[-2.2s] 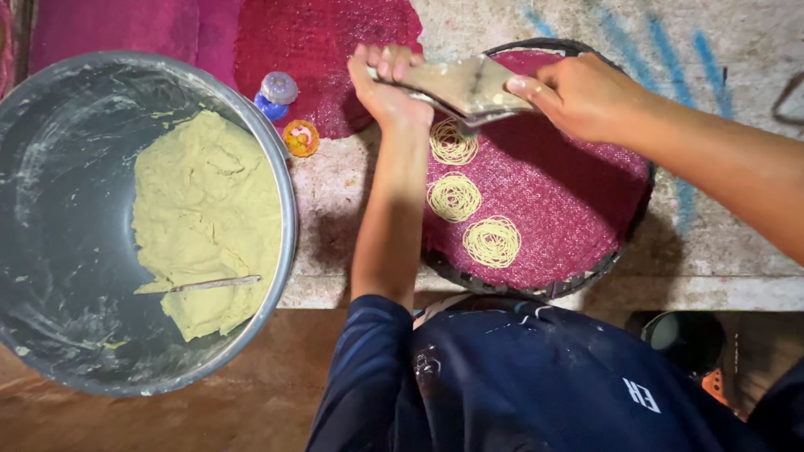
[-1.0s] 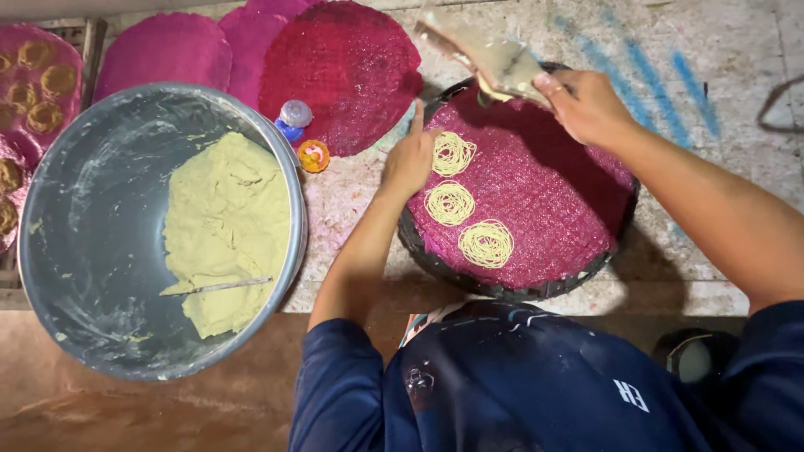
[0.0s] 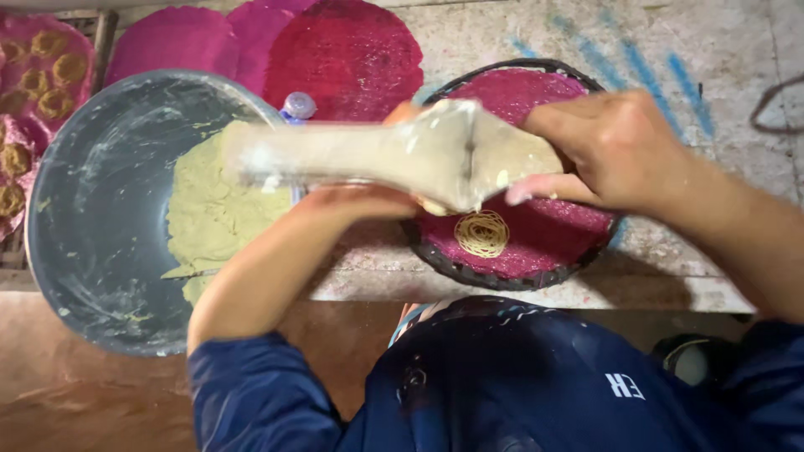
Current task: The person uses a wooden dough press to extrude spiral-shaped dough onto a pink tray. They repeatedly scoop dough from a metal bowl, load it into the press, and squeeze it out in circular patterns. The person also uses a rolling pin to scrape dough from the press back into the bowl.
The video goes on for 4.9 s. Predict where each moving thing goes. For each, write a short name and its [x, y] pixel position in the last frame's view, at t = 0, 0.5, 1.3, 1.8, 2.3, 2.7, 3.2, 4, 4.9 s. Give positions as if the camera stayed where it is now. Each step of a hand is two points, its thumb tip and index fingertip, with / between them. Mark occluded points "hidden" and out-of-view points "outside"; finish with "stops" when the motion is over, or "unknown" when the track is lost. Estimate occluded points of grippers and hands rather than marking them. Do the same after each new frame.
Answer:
wooden dough press: [440, 157] [321, 340] [87, 298] [79, 304] [70, 306] [67, 287] [167, 237] [100, 251] [160, 255]
long thin dough knife: [191, 274] [191, 274] [233, 272] [183, 230] [195, 255] [242, 252] [217, 192] [239, 203] [252, 184]
left hand: [423, 134]/[449, 107] [260, 270]/[263, 236] [109, 296]/[79, 289] [107, 297]/[71, 294] [96, 296]/[59, 292] [94, 283]/[56, 278] [201, 250]/[159, 225] [145, 256]/[41, 253] [190, 265]/[154, 233]
right hand: [522, 202]/[543, 145] [405, 321]/[417, 298] [228, 281]/[221, 264] [190, 230]/[199, 219] [208, 253]/[217, 249] [233, 250]/[229, 252] [203, 197]/[197, 198] [237, 227]/[204, 214] [179, 236]/[177, 227]

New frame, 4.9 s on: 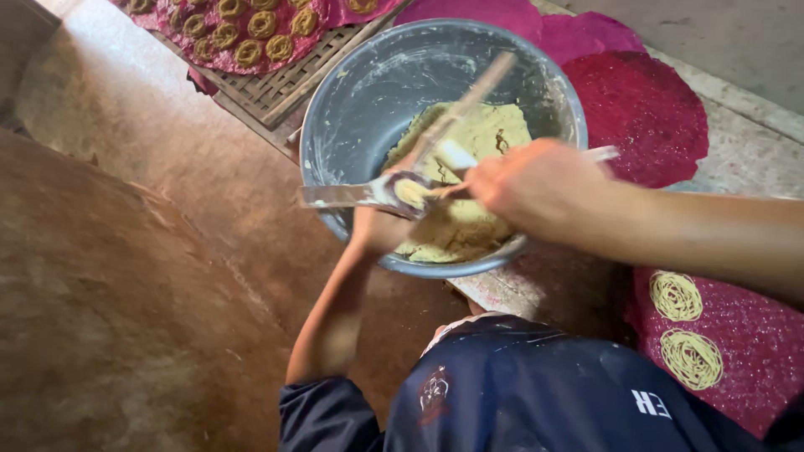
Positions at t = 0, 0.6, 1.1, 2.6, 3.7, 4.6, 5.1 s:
wooden dough press: [415, 178] [336, 156] [587, 220] outside [725, 274] [737, 248] [737, 244]
round black-rimmed tray with pink mesh: [729, 320] [729, 320] [729, 320] [767, 303] [738, 293] stops
long thin dough knife: [515, 176] [499, 171] [464, 162] stops
left hand: [430, 203]/[423, 159] [367, 172]/[348, 157] [538, 287]/[551, 247] [599, 305]/[596, 262] [661, 180]/[674, 176] [668, 147]/[687, 149] [647, 149]/[685, 152]
right hand: [501, 193]/[501, 185] [529, 188]/[520, 178] [611, 211]/[595, 132] outside [783, 322]/[742, 363] [799, 296]/[770, 349] outside/[765, 327]

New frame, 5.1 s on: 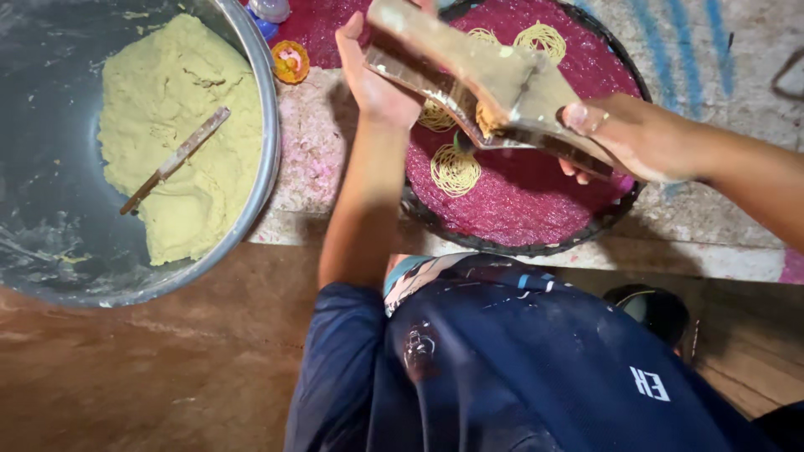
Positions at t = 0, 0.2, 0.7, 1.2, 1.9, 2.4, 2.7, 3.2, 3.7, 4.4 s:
wooden dough press: [496, 94] [492, 95] [539, 91] [529, 94] [552, 67] [566, 52] [540, 59] [612, 51] [580, 74] [619, 43]
left hand: [358, 29]/[396, 8] [420, 84]/[440, 89] [457, 172]/[442, 130] [418, 20]/[440, 28] outside outside [477, 63]/[490, 60] [527, 107]/[511, 46] outside/[500, 13] outside
right hand: [571, 110]/[560, 161] [567, 113]/[551, 148] [616, 109]/[580, 162] [590, 110]/[589, 158] [609, 81]/[611, 126] [627, 70]/[626, 118] [610, 82]/[596, 96] [683, 78]/[648, 128] [644, 87]/[637, 130] [687, 55]/[685, 112]

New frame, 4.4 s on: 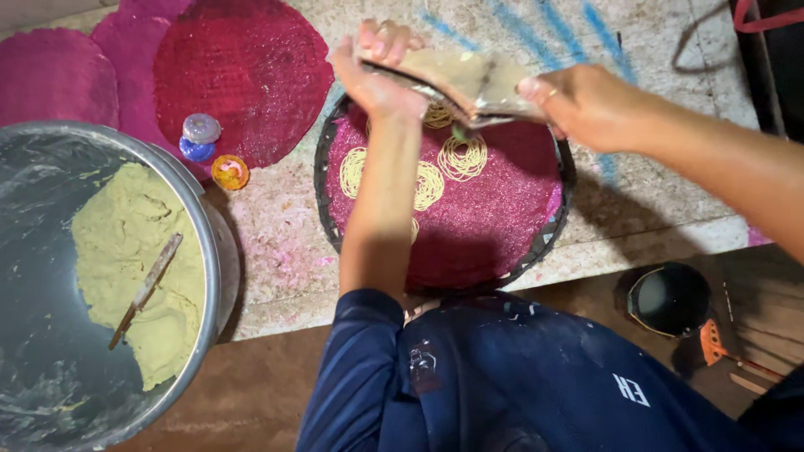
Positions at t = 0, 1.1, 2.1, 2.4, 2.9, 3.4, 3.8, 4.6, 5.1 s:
wooden dough press: [471, 88] [508, 55] [192, 405] [65, 374] outside outside outside [58, 359] [55, 365]
long thin dough knife: [147, 290] [147, 290] [147, 290] [147, 290] [138, 299] [147, 315] [155, 330] [96, 288] [77, 322]
left hand: [348, 36]/[370, 50] [413, 171]/[432, 134] [168, 416]/[150, 386] [132, 383]/[134, 362] [18, 415]/outside [10, 415]/outside outside [104, 348]/[50, 338] [95, 373]/[33, 355]
right hand: [528, 86]/[556, 129] [561, 85]/[562, 109] [322, 420]/[322, 363] [7, 271]/outside [139, 303]/[125, 292] [95, 332]/[103, 321] [146, 354]/[146, 357] [60, 386]/[50, 383] [7, 435]/[4, 433]

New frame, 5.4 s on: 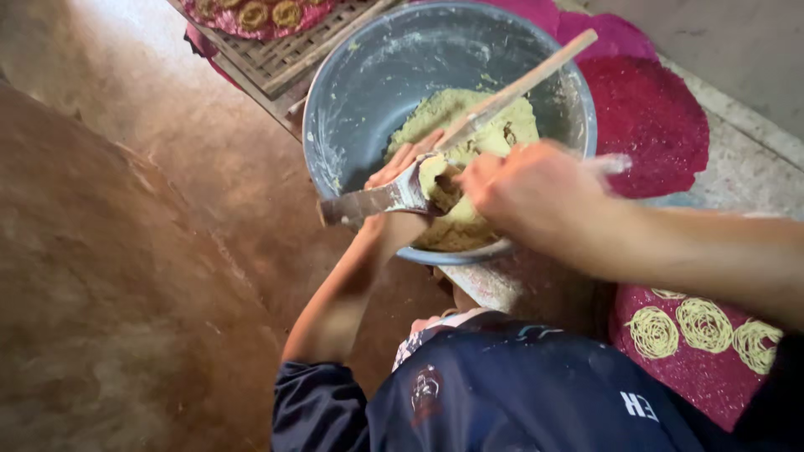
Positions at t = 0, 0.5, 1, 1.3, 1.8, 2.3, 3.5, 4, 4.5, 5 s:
wooden dough press: [433, 169] [416, 164] [393, 140] [390, 129] [352, 103] [712, 295] outside [730, 321] [702, 295] [728, 288]
round black-rimmed tray with pink mesh: [710, 333] [710, 333] [710, 333] [710, 333] [710, 333] [710, 333] [690, 305] [718, 291] stops
long thin dough knife: [540, 173] [553, 148] [468, 163] [475, 174] [474, 166] hidden [446, 153] stops
left hand: [439, 192]/[441, 158] [430, 177]/[422, 136] [404, 154]/[388, 119] [414, 154]/[381, 114] [382, 142]/[376, 124] [620, 312]/[628, 269] [587, 278]/[592, 235] [658, 211]/[717, 213] [638, 190]/[652, 196] [652, 179]/[667, 187]
right hand: [512, 195]/[505, 181] [566, 165]/[551, 164] [495, 181]/[462, 147] [494, 195]/[471, 166] [504, 189]/[484, 160] outside outside [789, 379]/[707, 400] [745, 332]/[704, 372] [778, 328]/[748, 381]

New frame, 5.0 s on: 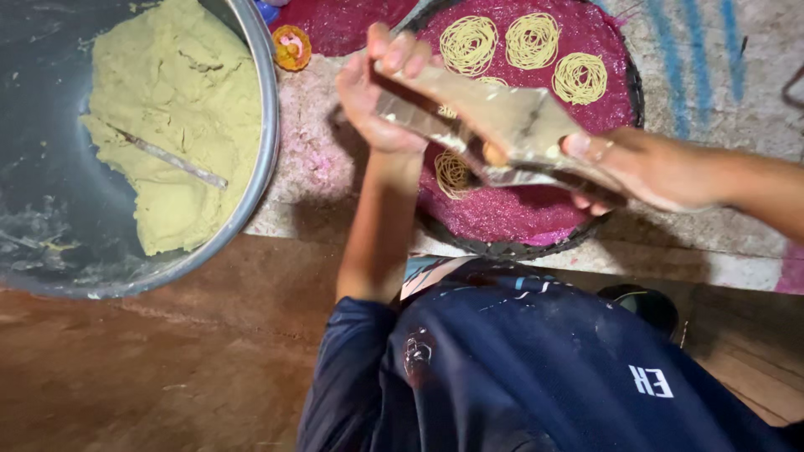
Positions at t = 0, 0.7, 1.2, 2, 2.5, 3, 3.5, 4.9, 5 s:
wooden dough press: [505, 132] [504, 94] [518, 79] [568, 141] [583, 121] [591, 103] [576, 97] [645, 108] [639, 114]
left hand: [351, 58]/[373, 59] [356, 14]/[400, 7] [441, 143]/[437, 129] [459, 50]/[483, 69] [463, 40]/[490, 53] [472, 15]/[505, 27] [503, 149]/[512, 125] [567, 12]/[572, 40] [563, 15]/[570, 41]
right hand: [570, 140]/[578, 194] [576, 116]/[562, 148] [586, 103]/[565, 139] [620, 152]/[625, 209] [637, 134]/[642, 185] [652, 124]/[644, 159] [639, 126]/[615, 152] [699, 127]/[688, 170] [702, 133]/[686, 177]

